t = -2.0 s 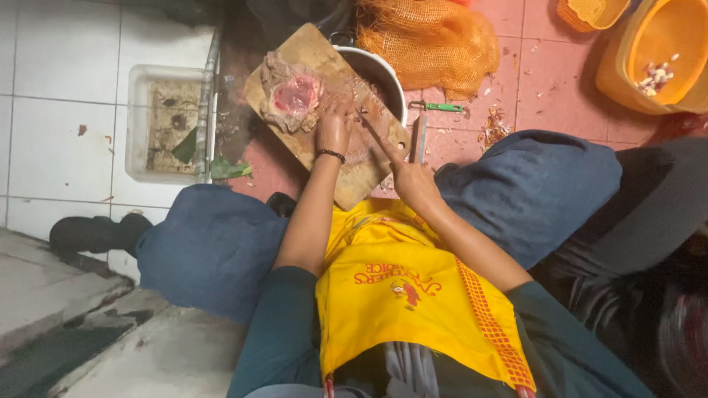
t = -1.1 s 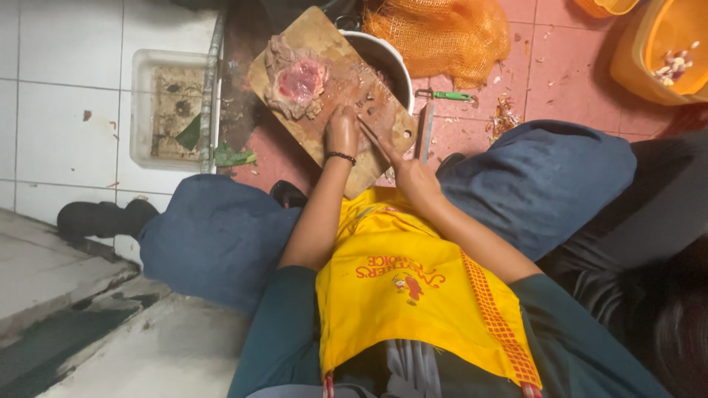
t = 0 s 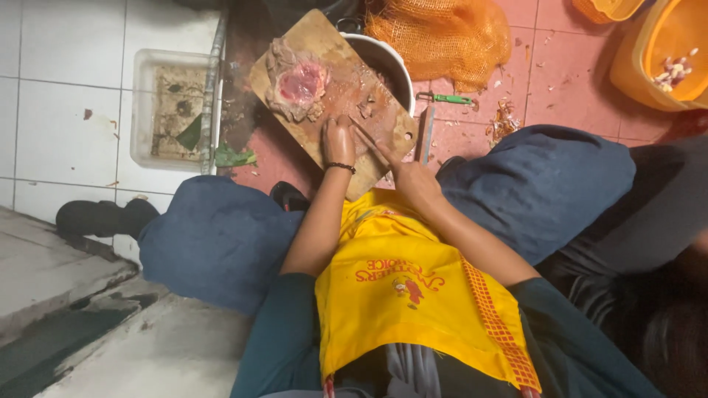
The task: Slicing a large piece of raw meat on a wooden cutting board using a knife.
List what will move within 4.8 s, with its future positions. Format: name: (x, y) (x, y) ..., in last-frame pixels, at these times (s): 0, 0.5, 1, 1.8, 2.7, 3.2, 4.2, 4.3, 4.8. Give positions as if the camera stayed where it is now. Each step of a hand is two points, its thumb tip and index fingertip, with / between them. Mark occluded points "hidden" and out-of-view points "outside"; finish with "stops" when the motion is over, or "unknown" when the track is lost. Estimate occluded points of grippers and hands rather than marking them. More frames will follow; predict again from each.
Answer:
red-handled knife: (375, 146) (369, 133) (375, 144) (410, 89) hidden hidden (395, 84) (389, 111) (385, 128)
wooden cutting board: (333, 104) (333, 104) (333, 104) (333, 104) (300, 127) (303, 121) (326, 118) stops
bunch of diced meat bits: (361, 112) (363, 110) (367, 111) (373, 73) hidden hidden hidden hidden hidden
left hand: (351, 126)/(347, 122) (352, 122)/(348, 120) (331, 114)/(333, 107) (364, 100)/(365, 91) (271, 153)/(266, 164) (271, 149)/(267, 158) (297, 148)/(275, 145) (283, 117)/(261, 112) (295, 85)/(270, 68)
right hand: (402, 172)/(381, 141) (387, 155)/(369, 129) (398, 164)/(379, 142) (427, 106)/(425, 101) (412, 84)/(416, 88) (396, 88)/(398, 90) (420, 98)/(424, 97) (409, 125)/(414, 124) (408, 152)/(411, 149)

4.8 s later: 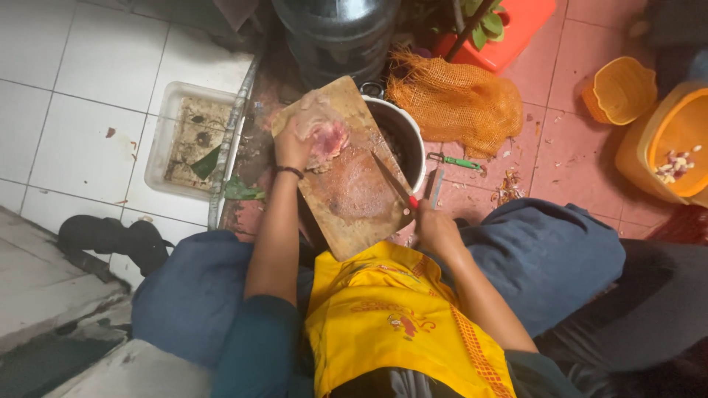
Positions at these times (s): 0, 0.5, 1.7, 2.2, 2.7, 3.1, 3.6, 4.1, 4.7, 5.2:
red-handled knife: (400, 188) (416, 176) (365, 166) (344, 163) (342, 160) (363, 186) (333, 158) (349, 171) (381, 202) (334, 152)
large slab of raw meat: (321, 137) (351, 166) (334, 143) (329, 144) (328, 142) (331, 143) (328, 141) (330, 144) (331, 145) (332, 138)
left hand: (319, 137)/(297, 119) (357, 196)/(353, 175) (313, 146)/(305, 131) (316, 151)/(303, 139) (316, 153)/(305, 140) (317, 153)/(305, 142) (316, 147)/(306, 142) (318, 147)/(310, 143) (314, 148)/(305, 144) (318, 153)/(307, 146)
right hand: (421, 214)/(423, 211) (427, 205)/(434, 202) (383, 191)/(381, 168) (369, 187)/(358, 169) (363, 181)/(351, 162) (397, 215)/(376, 192) (361, 179)/(359, 176) (370, 193)/(378, 188) (403, 228)/(410, 216) (365, 174)/(365, 171)

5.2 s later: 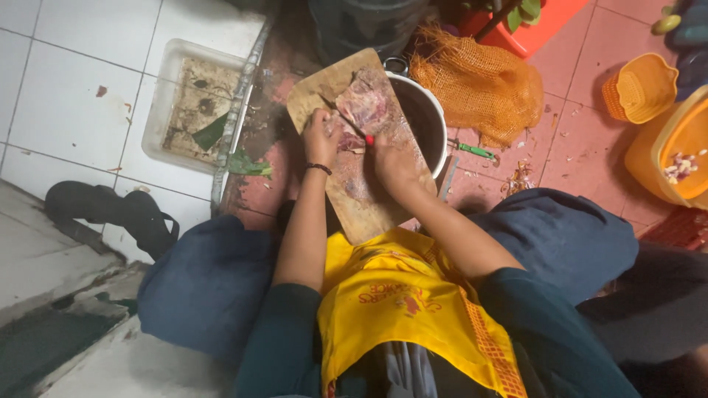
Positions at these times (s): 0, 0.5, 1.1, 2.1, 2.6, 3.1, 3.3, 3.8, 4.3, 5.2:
red-handled knife: (354, 126) (365, 134) (366, 139) (354, 127) (351, 124) (361, 136) (375, 149) (394, 160) (368, 152) (426, 183)
large slab of raw meat: (361, 109) (364, 108) (360, 106) (362, 109) (363, 108) (355, 104) (354, 104) (365, 110) (365, 110) (371, 98)
small cut of raw meat: hidden hidden hidden hidden hidden hidden hidden (322, 162) (331, 173) (373, 158)
left hand: (338, 126)/(327, 118) (345, 126)/(333, 115) (339, 125)/(331, 112) (338, 129)/(331, 119) (342, 131)/(336, 121) (340, 135)/(339, 125) (332, 130)/(330, 121) (329, 158)/(329, 145) (335, 165)/(333, 159) (371, 111)/(381, 92)
right hand: (384, 151)/(384, 148) (393, 160)/(393, 140) (393, 165)/(395, 162) (385, 151)/(384, 146) (383, 149)/(384, 144) (393, 163)/(394, 145) (406, 174)/(408, 165) (414, 182)/(422, 176) (396, 171)/(395, 169) (439, 209)/(447, 204)

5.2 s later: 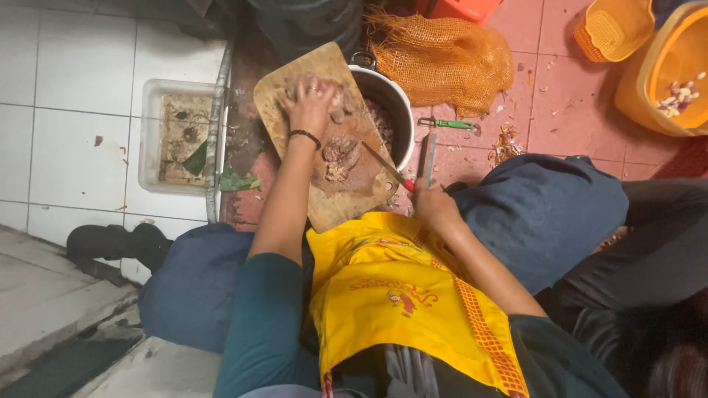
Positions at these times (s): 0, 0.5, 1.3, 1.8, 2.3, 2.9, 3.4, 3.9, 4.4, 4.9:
red-handled knife: (395, 172) (395, 157) (361, 169) (360, 166) (360, 163) (372, 180) (364, 174) (363, 160) (366, 145) (376, 178)
left hand: (328, 112)/(334, 92) (344, 151)/(347, 128) (336, 153)/(325, 140) (335, 146)/(322, 134) (338, 147)/(324, 136) (338, 149)/(322, 134) (323, 149)/(308, 145) (326, 141)/(320, 138) (345, 168)/(326, 150) (347, 166)/(343, 159)
right hand: (412, 195)/(420, 190) (411, 184)/(422, 178) (392, 199)/(371, 170) (387, 192)/(366, 163) (387, 191)/(366, 163) (395, 204)/(374, 173) (394, 201)/(373, 173) (387, 185)/(364, 155) (389, 164)/(390, 156) (394, 199)/(399, 190)

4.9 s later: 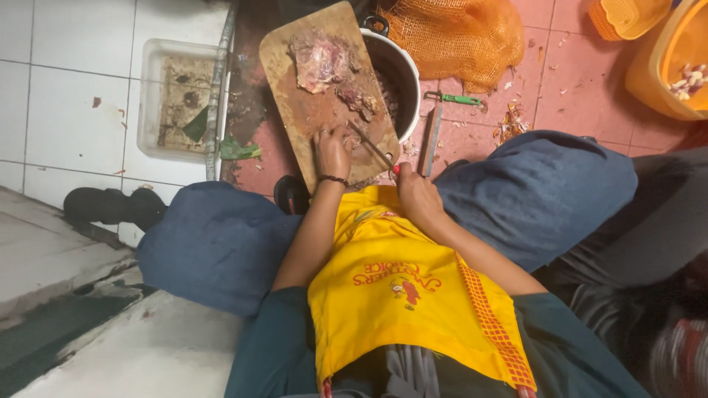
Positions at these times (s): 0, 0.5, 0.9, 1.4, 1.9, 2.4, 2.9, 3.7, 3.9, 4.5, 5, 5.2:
red-handled knife: (382, 155) (366, 140) (382, 162) (377, 161) (399, 143) (385, 156) (377, 157) (367, 143) (384, 162) (386, 143) (386, 153) (391, 150)
small cut of raw meat: (342, 137) (350, 131) (355, 133) (363, 134) (359, 124) (356, 140) (354, 137) (358, 134) stops
left hand: (351, 142)/(348, 134) (351, 136)/(350, 131) (347, 135)/(347, 127) (316, 131)/(311, 124) (365, 135)/(361, 124) (356, 140)/(352, 134) (354, 135)/(352, 135) (352, 131)/(349, 130) (354, 135)/(352, 127) (335, 124)/(331, 133) (360, 138)/(358, 134) (359, 141)/(357, 131)
right hand: (399, 177)/(404, 169) (379, 154)/(385, 155) (396, 176)/(400, 172) (394, 177)/(401, 168) (410, 168)/(422, 169) (403, 182)/(408, 177) (390, 178)/(395, 177) (386, 166)/(390, 161) (400, 182)/(406, 178) (400, 163)/(408, 160) (407, 175)/(412, 172) (411, 172)/(415, 170)

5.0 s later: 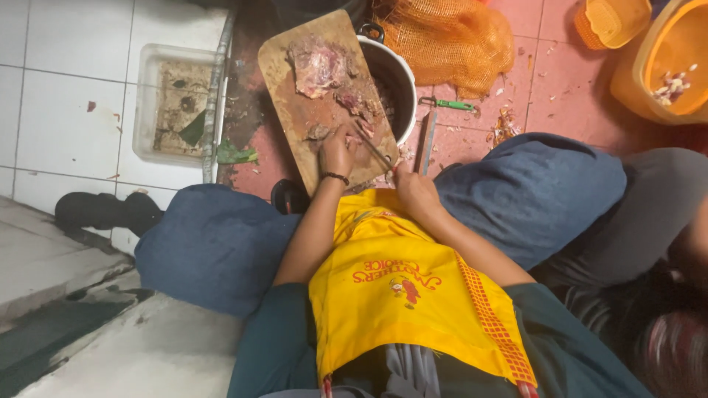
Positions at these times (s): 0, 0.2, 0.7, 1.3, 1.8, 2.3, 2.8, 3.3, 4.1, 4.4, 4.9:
right hand: (400, 175)/(405, 173) (404, 172)/(408, 171) (400, 180)/(405, 177) (396, 173)/(398, 171) (401, 178)/(403, 174) (386, 168)/(389, 164) (393, 180)/(394, 169) (393, 164)/(397, 164) (387, 167)/(389, 159) (384, 171)/(386, 163) (388, 169)/(392, 163)

